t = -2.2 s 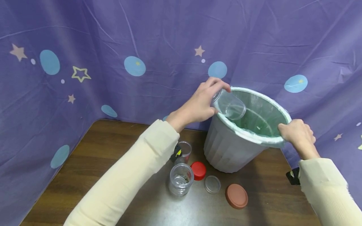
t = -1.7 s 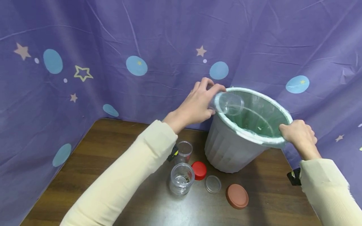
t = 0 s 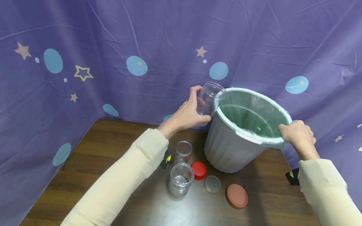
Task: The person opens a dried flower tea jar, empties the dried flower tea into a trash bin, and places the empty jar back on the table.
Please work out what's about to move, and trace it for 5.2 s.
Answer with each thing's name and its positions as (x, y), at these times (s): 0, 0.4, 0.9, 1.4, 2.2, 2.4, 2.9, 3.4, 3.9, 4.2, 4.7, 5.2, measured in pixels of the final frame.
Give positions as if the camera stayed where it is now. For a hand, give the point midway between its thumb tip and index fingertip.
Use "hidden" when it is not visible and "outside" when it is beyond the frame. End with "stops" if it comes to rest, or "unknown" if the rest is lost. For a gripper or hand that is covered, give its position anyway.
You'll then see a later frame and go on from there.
tall clear plastic jar: (209, 101) (198, 101) (189, 104) (178, 112) (166, 125) (165, 127) (161, 133) (156, 138) (156, 143) (157, 145) (158, 147) (161, 149)
left hand: (202, 102) (192, 98) (184, 100) (173, 109) (161, 122) (160, 123) (157, 129) (152, 135) (151, 140) (152, 143) (153, 145) (156, 148)

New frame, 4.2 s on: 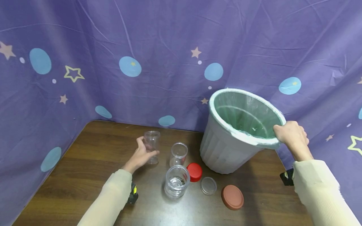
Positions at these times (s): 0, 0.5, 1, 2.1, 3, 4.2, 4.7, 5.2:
tall clear plastic jar: (152, 148) (153, 150) (156, 151) (153, 155) stops
left hand: (147, 145) (148, 147) (151, 150) (151, 157) (151, 155) (152, 158) (151, 155) (150, 156)

